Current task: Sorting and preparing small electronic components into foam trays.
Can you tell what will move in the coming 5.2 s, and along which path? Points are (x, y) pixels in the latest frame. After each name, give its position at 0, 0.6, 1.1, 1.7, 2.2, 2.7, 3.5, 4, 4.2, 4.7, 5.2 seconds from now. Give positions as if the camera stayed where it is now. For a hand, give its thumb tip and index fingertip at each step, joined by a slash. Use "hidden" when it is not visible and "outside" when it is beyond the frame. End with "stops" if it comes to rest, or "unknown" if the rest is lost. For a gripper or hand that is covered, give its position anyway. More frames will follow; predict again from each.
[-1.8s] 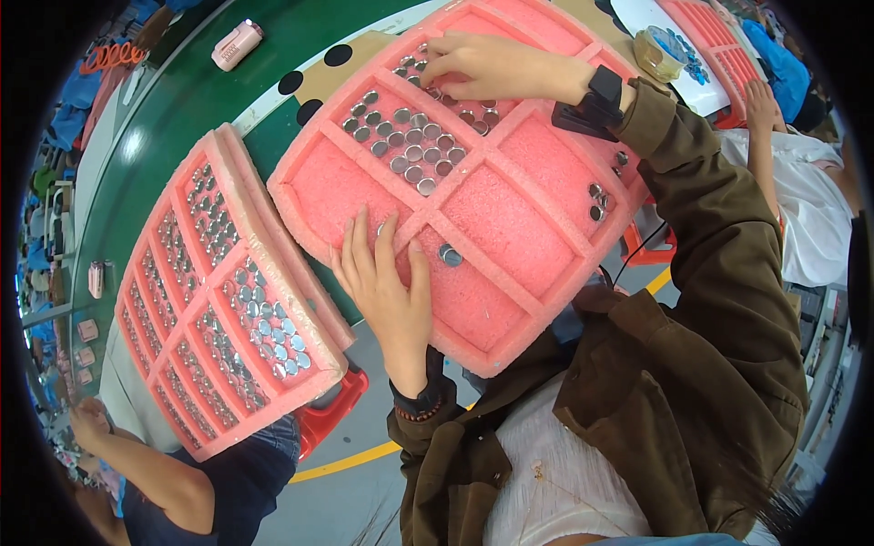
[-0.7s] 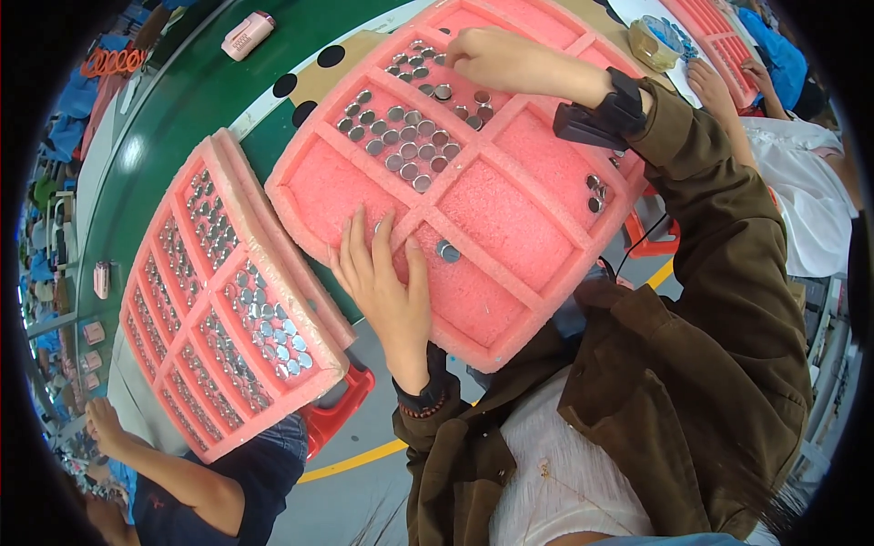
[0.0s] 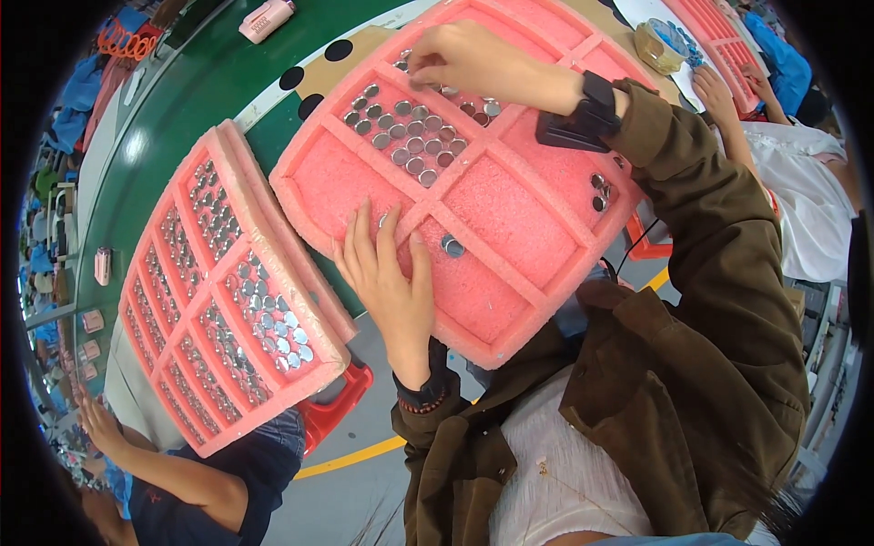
handful of blue-filmed metal discs: hidden hidden (699, 56) (699, 56) (666, 41) (671, 42) (536, 292) (498, 262) (510, 256) (515, 250) (521, 264)
silver metal disc: hidden hidden hidden hidden hidden hidden hidden hidden hidden (523, 189) (519, 209)
left hand: (413, 238)/(394, 209) (418, 236)/(401, 208) (419, 245)/(394, 211) (511, 329)/(533, 293) (491, 321)/(503, 295) (488, 322)/(508, 289) (499, 246)/(558, 185) (468, 246)/(476, 211) (476, 229)/(482, 196) (463, 210)/(495, 208) (493, 203)/(517, 220)
right hand: (421, 78)/(421, 71) (515, 47)/(509, 31) (648, 137)/(642, 118) (691, 60)/(701, 52) (659, 39)/(669, 33) (663, 34)/(669, 39) (518, 272)/(506, 247) (508, 256)/(501, 244) (521, 236)/(501, 221) (538, 201)/(527, 189) (537, 213)/(528, 200)

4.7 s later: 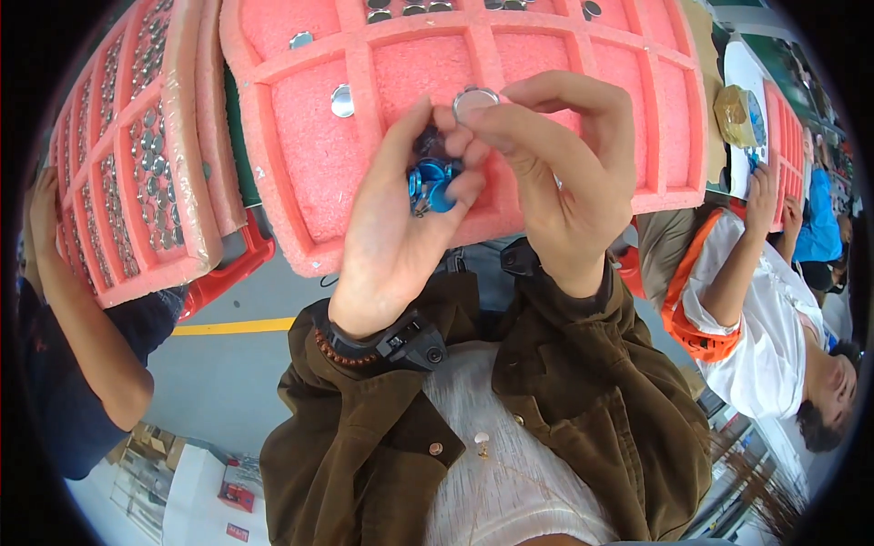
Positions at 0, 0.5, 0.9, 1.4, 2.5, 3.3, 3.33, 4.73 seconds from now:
handful of blue-filmed metal discs: (432, 180) (414, 203) (383, 171) (372, 188) hidden hidden hidden hidden
silver metal disc: (475, 106) (454, 130) (458, 161) (449, 176) (451, 173) (449, 166) (448, 166) (459, 173)
left hand: (396, 104)/(435, 119) (418, 104)/(447, 143) (452, 136)/(444, 156) (434, 154)/(427, 161) (443, 140)/(450, 179) (429, 129)/(452, 160) (428, 131)/(452, 158) (450, 139)/(452, 183)
right hand: (489, 134)/(480, 109) (478, 148)/(472, 123) (468, 141)/(456, 143) (463, 170)/(457, 173) (463, 163)/(452, 176) (475, 166)/(453, 189) (477, 168)/(455, 192) (489, 174)/(484, 221)

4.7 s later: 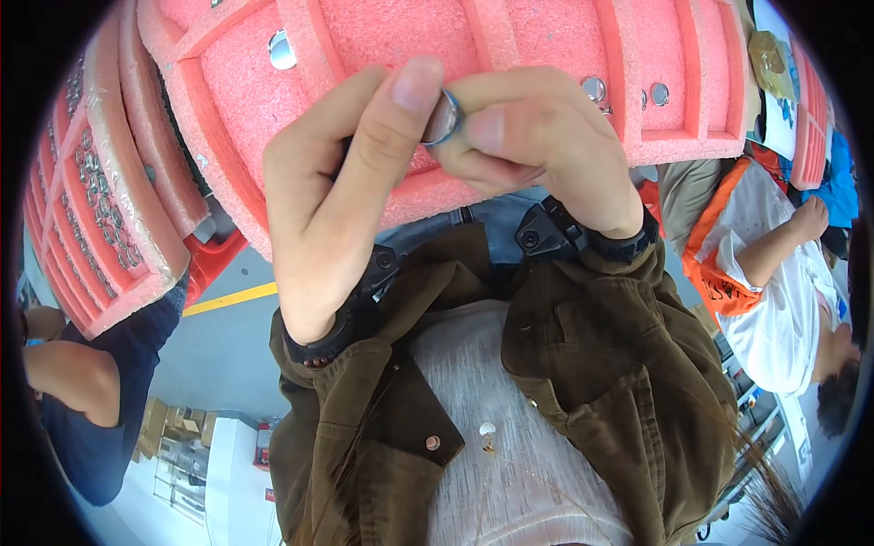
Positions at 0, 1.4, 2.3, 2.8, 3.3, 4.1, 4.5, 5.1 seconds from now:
handful of blue-filmed metal discs: hidden (340, 148) (322, 178) hidden hidden hidden hidden (362, 165)
silver metal disc: (438, 119) (442, 112) (440, 103) (442, 128) (439, 117) (428, 137) (411, 132) (428, 108)
blue protective film: hidden hidden hidden hidden (460, 106) (437, 117) (438, 114) (440, 110)
left hand: (417, 71)/(432, 131) (412, 72)/(422, 116) (391, 88)/(365, 137) (428, 107)/(403, 148) (401, 96)/(408, 160) (402, 96)/(421, 149) (400, 104)/(399, 150) (449, 113)/(430, 165)
right hand: (482, 118)/(481, 182) (461, 114)/(467, 163) (457, 101)/(479, 154) (462, 131)/(448, 165) (472, 108)/(472, 158) (475, 122)/(435, 152) (441, 135)/(428, 157) (444, 138)/(437, 136)

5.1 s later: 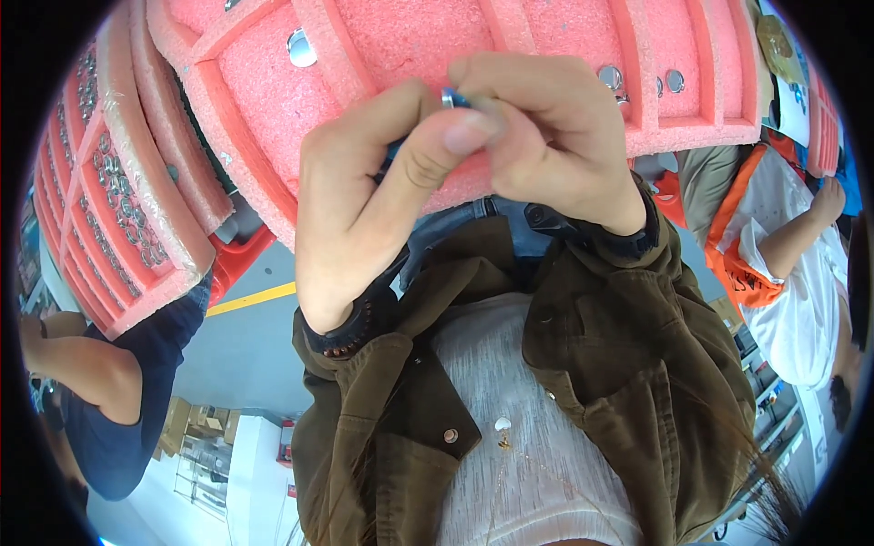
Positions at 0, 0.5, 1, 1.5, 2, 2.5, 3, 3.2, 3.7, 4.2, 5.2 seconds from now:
handful of blue-filmed metal discs: (389, 154) (371, 152) (357, 151) (369, 150) (392, 154) (305, 171) (296, 165) (295, 166) (312, 179) (321, 183) (340, 181)
silver metal disc: (449, 100) (416, 88) (384, 78) stops
blue protective film: (462, 101) (518, 57) (510, 92) (450, 112) (434, 129) (420, 146) (441, 124) (439, 131) (443, 141) (472, 125) (535, 95)
silver metal disc: hidden hidden hidden (373, 128) (382, 133) (386, 128) (394, 104) (397, 111) (405, 127) (403, 124) (406, 116)
blue protective film: hidden hidden hidden hidden hidden hidden (406, 90) (405, 97) (408, 108) (439, 88) (507, 51)
left hand: (472, 103)/(454, 154) (395, 50)/(422, 126) (337, 68)/(399, 23) (279, 54)/(370, 29) (303, 48)/(378, 34) (372, 104)/(350, 92) (363, 93)/(348, 89) (364, 93)/(350, 82) (373, 118)/(356, 105) (384, 108)/(367, 98) (402, 117)/(404, 107)
right hand: (467, 127)/(460, 126) (504, 79)/(517, 111) (516, 72)/(539, 133) (439, 128)/(419, 117) (433, 125)/(390, 98) (414, 134)/(391, 110) (435, 112)/(414, 90) (435, 115)/(417, 98) (437, 123)/(423, 106) (446, 121)/(430, 112) (539, 74)/(510, 76)

